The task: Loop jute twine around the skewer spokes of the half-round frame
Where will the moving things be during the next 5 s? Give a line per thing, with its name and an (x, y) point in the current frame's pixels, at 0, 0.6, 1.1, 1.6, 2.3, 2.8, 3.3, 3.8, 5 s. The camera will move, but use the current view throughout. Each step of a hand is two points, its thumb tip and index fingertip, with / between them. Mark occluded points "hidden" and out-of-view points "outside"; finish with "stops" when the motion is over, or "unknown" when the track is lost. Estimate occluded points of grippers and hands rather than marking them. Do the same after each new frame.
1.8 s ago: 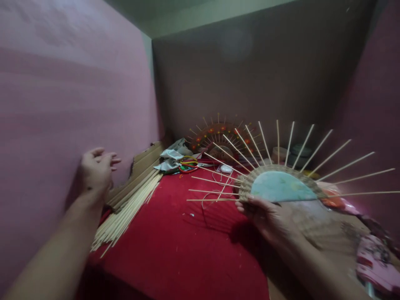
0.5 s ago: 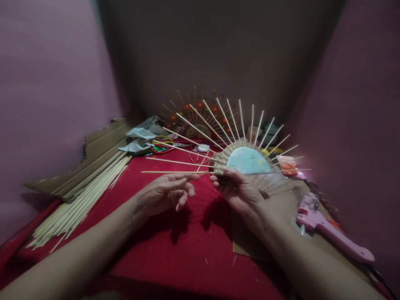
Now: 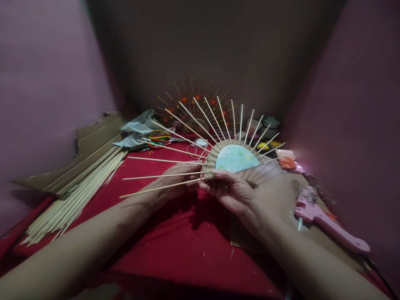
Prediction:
jute twine strand: (196, 167) (197, 167) (196, 166) (196, 165) (187, 164) (183, 169) (197, 170) (197, 170) (195, 168)
left hand: (206, 169)/(210, 170) (205, 169)/(210, 168) (206, 169)/(208, 170) (203, 168)/(199, 173) (199, 169)/(193, 180) (169, 154)/(168, 150) (203, 180)/(205, 181) (199, 175)/(194, 181) (201, 179)/(195, 184)
right hand: (212, 175)/(215, 172) (210, 180)/(211, 178) (211, 183)/(212, 182) (213, 179)/(212, 176) (212, 177)/(210, 176) (215, 173)/(216, 173) (216, 172)/(219, 171) (215, 173)/(216, 173) (215, 176)/(215, 175)

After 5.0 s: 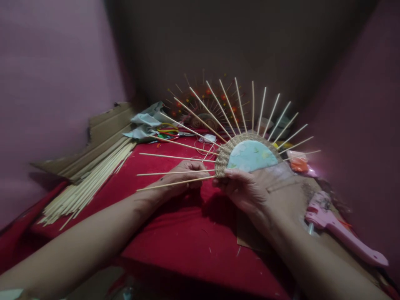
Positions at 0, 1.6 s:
jute twine strand: (205, 163) (190, 162)
left hand: (210, 174)/(204, 180) (169, 137)/(167, 134)
right hand: (226, 173)/(225, 172) (231, 167)/(234, 166)

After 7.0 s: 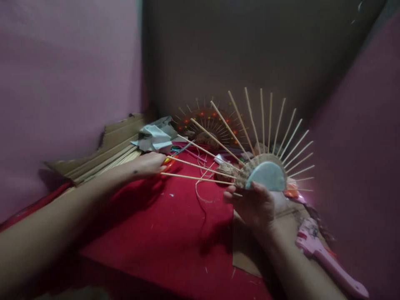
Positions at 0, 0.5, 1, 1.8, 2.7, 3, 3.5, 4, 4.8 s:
jute twine strand: (198, 187) (201, 195) (200, 198) (198, 203) (198, 204) (198, 204) (200, 198) (204, 189) (209, 176)
left hand: (167, 167)/(161, 173) (213, 175)/(217, 171) (233, 181)/(236, 180) (226, 182)/(234, 181) (225, 181)/(233, 181) (228, 181)/(233, 181) (217, 182)/(220, 177) unknown
right hand: (255, 183)/(247, 183) (248, 195)/(231, 188) (244, 197)/(230, 204) (240, 197)/(227, 203) (241, 196)/(228, 201) (241, 196)/(229, 203) (237, 184)/(228, 188) (235, 181)/(229, 181) (243, 176)/(237, 172)

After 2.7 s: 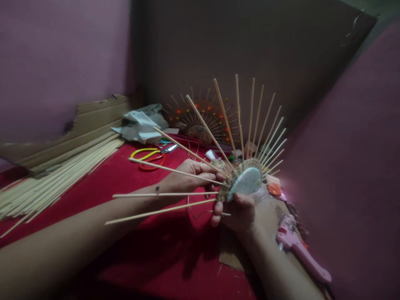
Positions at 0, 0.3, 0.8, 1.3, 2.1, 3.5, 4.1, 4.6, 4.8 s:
jute twine strand: (189, 204) (189, 204) (191, 196) (195, 186) (201, 173) stops
left hand: (219, 179)/(226, 179) (221, 180)/(226, 180) (209, 180)/(212, 174) unknown
right hand: (233, 195)/(219, 200) (233, 195)/(220, 202) (229, 183)/(220, 187) (227, 179)/(220, 179) (235, 175)/(229, 171) (232, 176)/(229, 171) (232, 175)/(227, 171) (212, 194)/(210, 193) (211, 196)/(210, 193)

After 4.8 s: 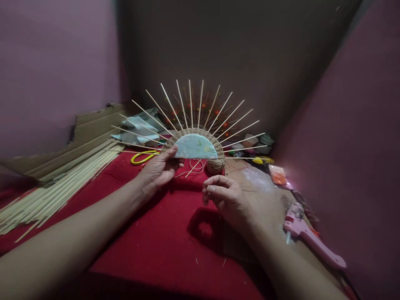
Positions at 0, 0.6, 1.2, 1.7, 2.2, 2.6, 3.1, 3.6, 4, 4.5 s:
left hand: (179, 147)/(178, 147) (180, 150)/(180, 149) (181, 151)/(180, 149) (181, 151)/(180, 150) (181, 151)/(182, 151) (182, 151)/(182, 151) (182, 152)/(182, 150) (182, 151)/(182, 151) (184, 152)/(183, 150) (197, 171)/(200, 163)
right hand: (207, 189)/(206, 186) (209, 187)/(211, 190) (211, 190)/(210, 188) (213, 186)/(213, 191) (214, 186)/(212, 187) (213, 185)/(213, 189) (213, 186)/(210, 191) (213, 185)/(209, 188) (211, 181)/(213, 187) (227, 167)/(225, 164)

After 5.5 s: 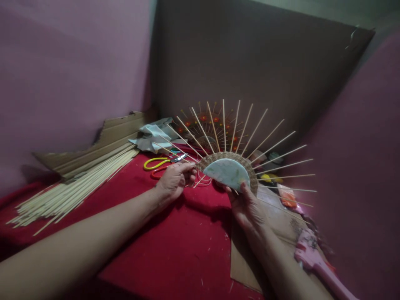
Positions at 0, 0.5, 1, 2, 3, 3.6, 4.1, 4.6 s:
left hand: (195, 166)/(194, 168) (197, 167)/(195, 166) (197, 167)/(194, 168) (209, 177)/(205, 181) (215, 199)/(218, 196) (210, 202)/(215, 193) (209, 195)/(215, 188) (212, 195)/(213, 191)
right hand: (241, 180)/(242, 175) (241, 180)/(241, 176) (239, 181)/(239, 177) (231, 187)/(231, 181) (237, 184)/(235, 182) (236, 185)/(235, 182) (237, 184)/(237, 178) (238, 185)/(236, 178)

